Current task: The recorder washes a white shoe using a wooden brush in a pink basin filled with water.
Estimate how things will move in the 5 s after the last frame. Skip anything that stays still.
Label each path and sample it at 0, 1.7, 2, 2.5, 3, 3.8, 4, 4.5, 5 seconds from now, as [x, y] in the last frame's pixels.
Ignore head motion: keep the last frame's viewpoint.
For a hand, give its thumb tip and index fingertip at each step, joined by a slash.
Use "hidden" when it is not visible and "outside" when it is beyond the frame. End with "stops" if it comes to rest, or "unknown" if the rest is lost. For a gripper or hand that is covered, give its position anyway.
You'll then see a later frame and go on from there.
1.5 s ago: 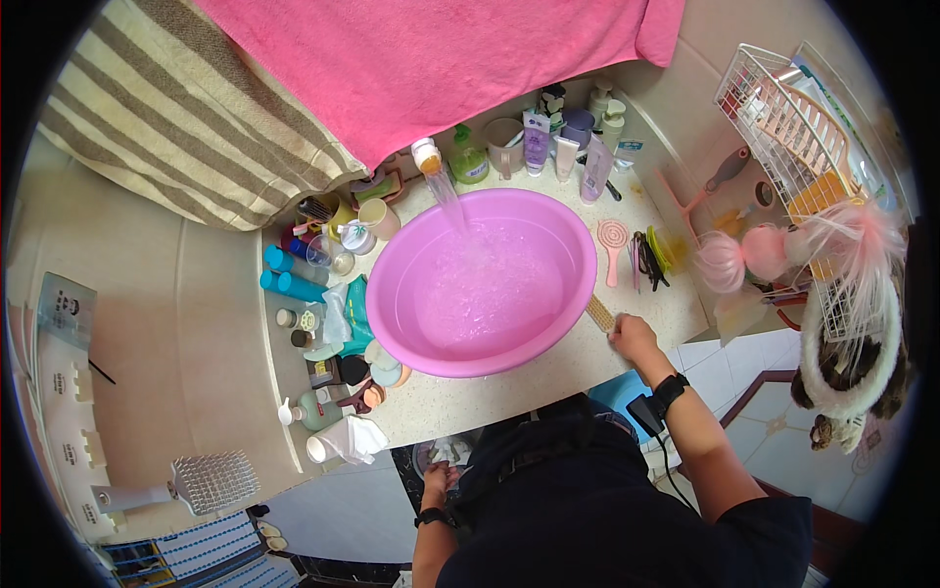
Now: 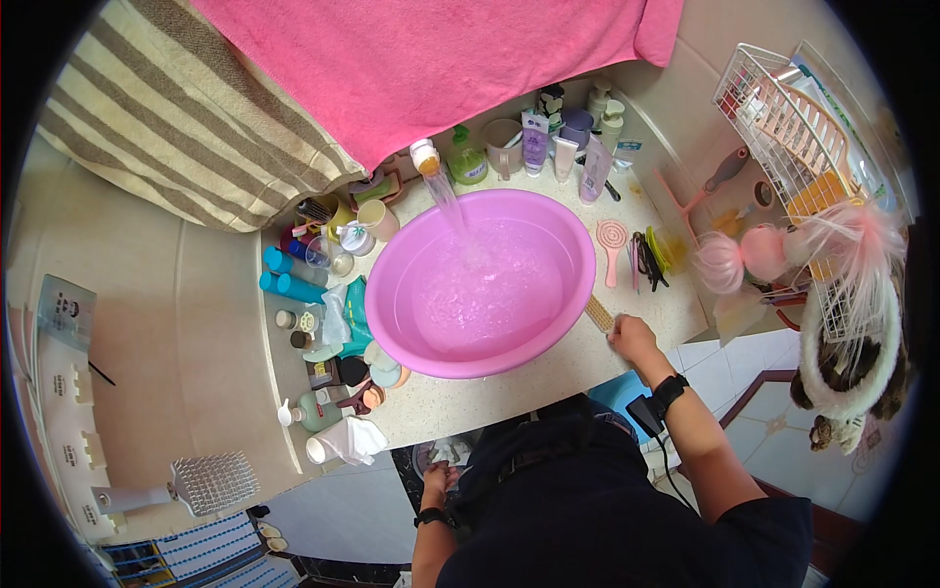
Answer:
left hand: [442, 460]/[447, 460] [444, 459]/[447, 458] [444, 455]/[449, 454] [453, 470]/[456, 467] [477, 507]/[480, 507] [473, 501]/[476, 500] [464, 494]/[467, 492] [451, 489]/[452, 486] [441, 476]/[445, 474]

